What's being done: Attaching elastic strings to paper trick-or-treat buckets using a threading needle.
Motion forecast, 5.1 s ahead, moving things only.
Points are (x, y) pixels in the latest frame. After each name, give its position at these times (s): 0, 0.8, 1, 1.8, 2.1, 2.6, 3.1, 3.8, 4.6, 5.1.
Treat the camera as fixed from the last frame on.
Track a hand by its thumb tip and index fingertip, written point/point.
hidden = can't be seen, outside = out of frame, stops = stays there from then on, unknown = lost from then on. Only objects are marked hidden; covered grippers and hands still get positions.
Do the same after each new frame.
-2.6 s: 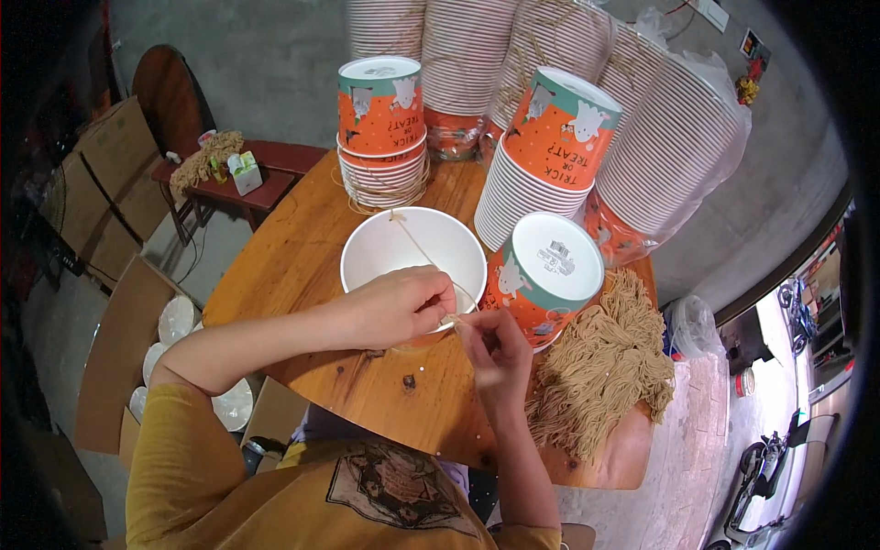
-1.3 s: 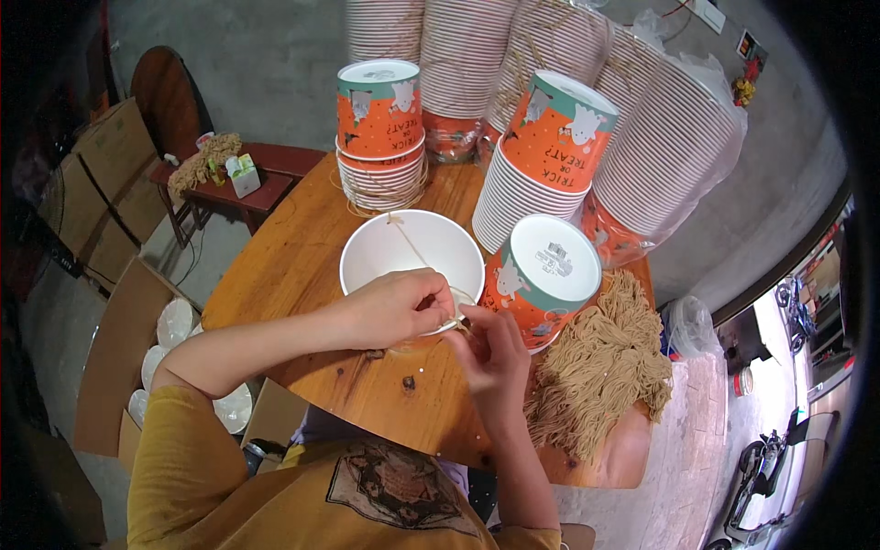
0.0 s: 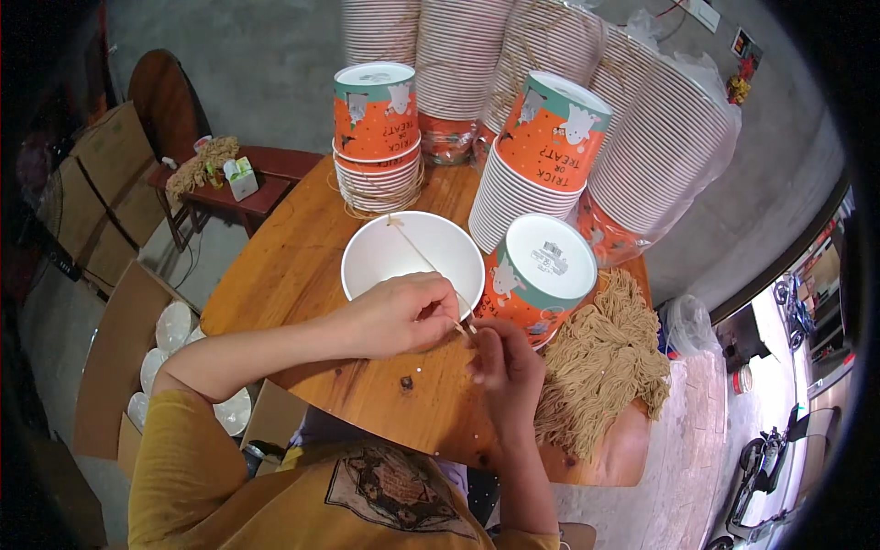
orange trick-or-treat paper bucket: (413, 271) (412, 271) (411, 271) (408, 281) (429, 311) (429, 303) (421, 301) (420, 304) (336, 47) (380, 110)
tan string: (430, 265) (430, 265) (428, 267) (428, 281) (399, 312) (400, 302) (400, 307) (418, 325) hidden hidden
left hand: (446, 327)/(442, 320) (444, 320)/(436, 314) (438, 320)/(431, 316) (390, 355)/(392, 339) (357, 339)/(365, 331) (383, 320)/(375, 310) (374, 331)/(361, 326) (375, 325)/(371, 264) (175, 290)/(170, 256) (242, 292)/(248, 274)
right hand: (473, 340)/(478, 329) (461, 347)/(473, 336) (453, 344)/(468, 330) (474, 343)/(480, 321) (417, 303)/(419, 299) (421, 297)/(426, 296) (433, 290)/(440, 291) (421, 328)/(434, 307) (384, 82)/(383, 96) (404, 185)/(401, 186)

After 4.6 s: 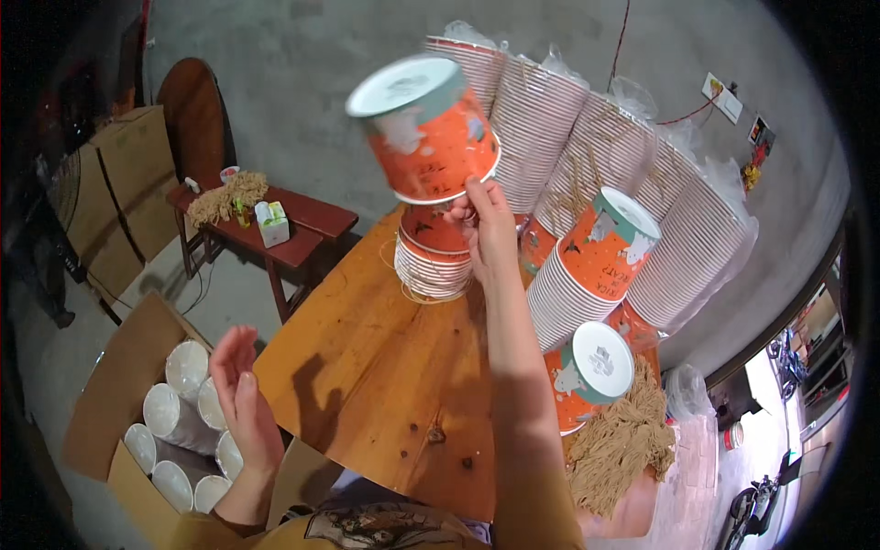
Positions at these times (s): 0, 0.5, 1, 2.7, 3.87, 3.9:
orange trick-or-treat paper bucket: (425, 131) (445, 197) stops
orange trick-or-treat paper bucket: (586, 374) (586, 374) (578, 373) (490, 402) (476, 383) (476, 383)
left hand: (247, 373)/(234, 329) (311, 375)/(314, 354) (471, 404)/(473, 390) (459, 475)/(437, 454) (532, 473)/(537, 458) (524, 474)/(529, 462)
right hand: (473, 182)/(469, 195) (457, 272)/(452, 272) (574, 380)/(590, 364) (546, 455)/(550, 444) stops

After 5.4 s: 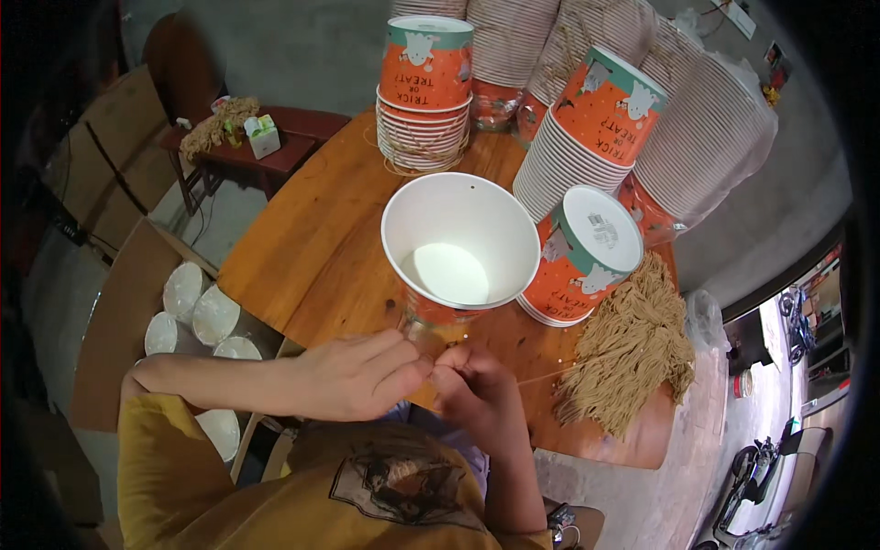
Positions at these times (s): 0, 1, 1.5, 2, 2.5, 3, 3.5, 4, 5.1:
orange trick-or-treat paper bucket: (459, 246) (433, 242) (429, 240) (435, 235) (433, 236) (440, 242) (446, 246) stops
tan string: (525, 381) (527, 380) (530, 372) (565, 348) (500, 278) (498, 276) (517, 285) (516, 289) (506, 289)
left hand: (403, 381)/(415, 370) (443, 313)/(467, 291) (462, 288)/(454, 295) (478, 272)/(479, 263) (483, 276)/(482, 273) (493, 289)/(491, 298) (497, 290)/(495, 303) (498, 289)/(494, 301) (484, 292)/(500, 281)
right hand: (434, 373)/(438, 375) (461, 313)/(475, 316) (463, 308)/(476, 307) (487, 290)/(493, 281) (503, 282)/(514, 274) (492, 258)/(494, 258) (524, 288)/(536, 277) (517, 308)/(528, 294) (508, 315)/(515, 302)

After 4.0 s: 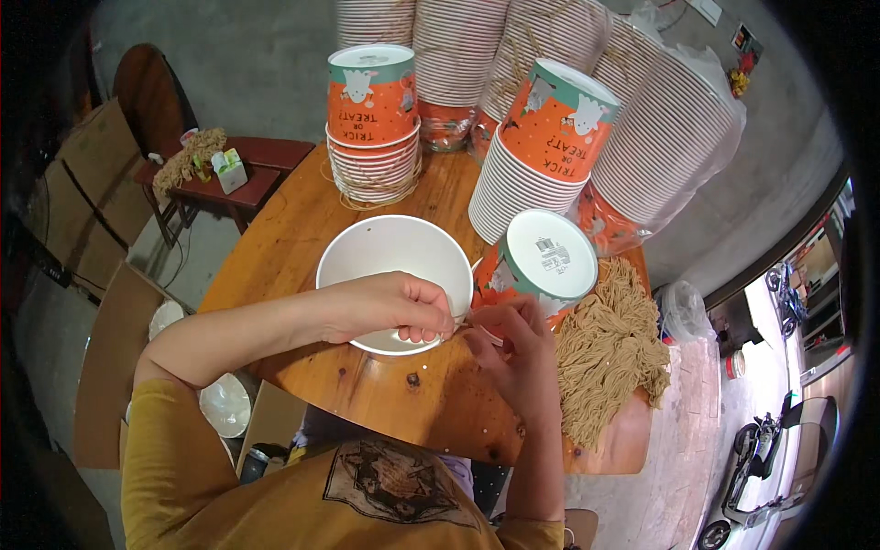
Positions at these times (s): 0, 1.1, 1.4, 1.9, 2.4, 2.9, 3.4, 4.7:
tan string: (462, 323) (452, 325) (452, 335) (454, 343) (453, 364) (466, 361) (460, 358) (453, 359)
left hand: (443, 326)/(441, 337) (429, 330)/(446, 317) (427, 333)/(447, 313) (431, 339)/(429, 332) (431, 333)/(427, 327) (423, 333)/(431, 320) (433, 332)/(428, 330) (424, 333)/(431, 325)
right hand: (466, 340)/(476, 326) (456, 349)/(462, 336) (455, 339)/(466, 329) (444, 341)/(457, 339) (438, 348)/(454, 342) (444, 347)/(458, 341) (445, 346)/(456, 345) (432, 346)/(447, 345)

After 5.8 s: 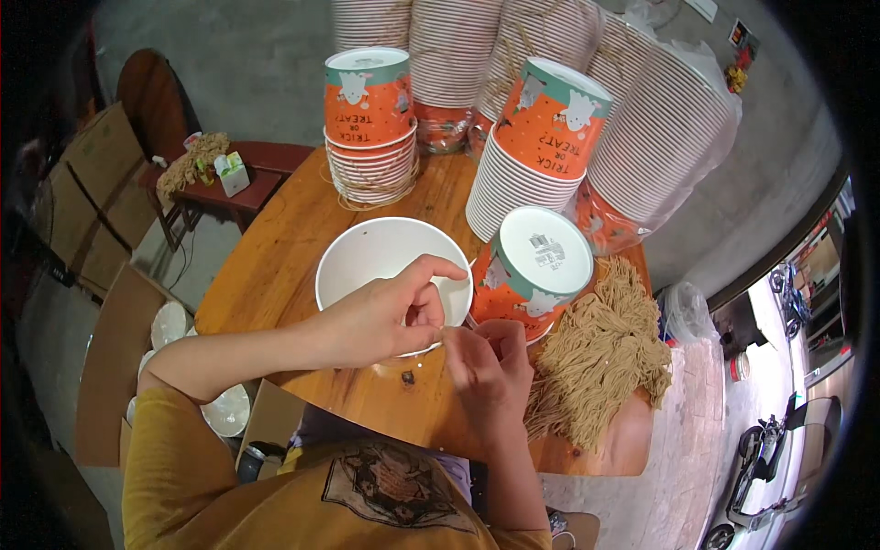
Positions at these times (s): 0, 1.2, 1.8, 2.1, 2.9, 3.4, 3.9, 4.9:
orange trick-or-treat paper bucket: (395, 285) (399, 285) (399, 285) (399, 285) (399, 281) (393, 281) (423, 296) (413, 288)
tan string: (448, 334) (447, 339) (446, 345) (450, 346) (447, 354) (446, 351) (385, 307) (385, 304)
left hand: (434, 335)/(457, 282) (430, 343)/(456, 299) (428, 334)/(424, 328) (430, 340)/(424, 333) (424, 332)/(420, 326) (394, 362)/(392, 338) (354, 337)/(358, 328) (352, 352)/(356, 343)
right hand: (453, 344)/(460, 335) (451, 341)/(455, 338) (458, 349)/(460, 345) (451, 352)/(461, 341) (442, 363)/(458, 357) (477, 363)/(483, 356) (405, 298)/(412, 299) (409, 286)/(421, 285)

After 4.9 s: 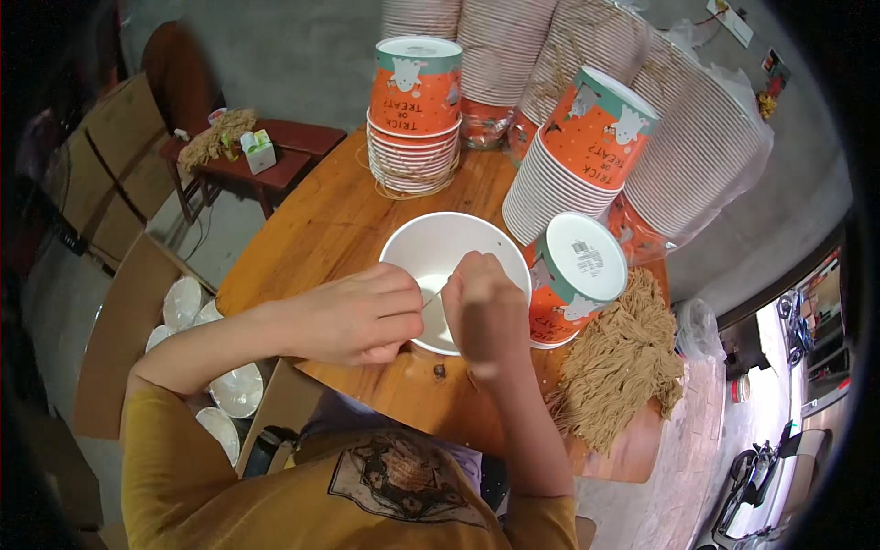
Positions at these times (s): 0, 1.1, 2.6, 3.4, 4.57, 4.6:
orange trick-or-treat paper bucket: (454, 282) (424, 274) (424, 274) (437, 275) (455, 282) (455, 282)
tan string: (433, 297) (455, 265) (509, 289) stops
left hand: (397, 343)/(403, 334) (452, 364)/(466, 302) (463, 368)/(484, 342) (457, 348)/(476, 321) (457, 385)/(464, 370) (459, 384)/(463, 369)
right hand: (456, 280)/(469, 281) (530, 297)/(513, 276) (480, 377)/(490, 368) (487, 351)/(496, 354) (473, 378)/(477, 378) (473, 377)/(477, 377)

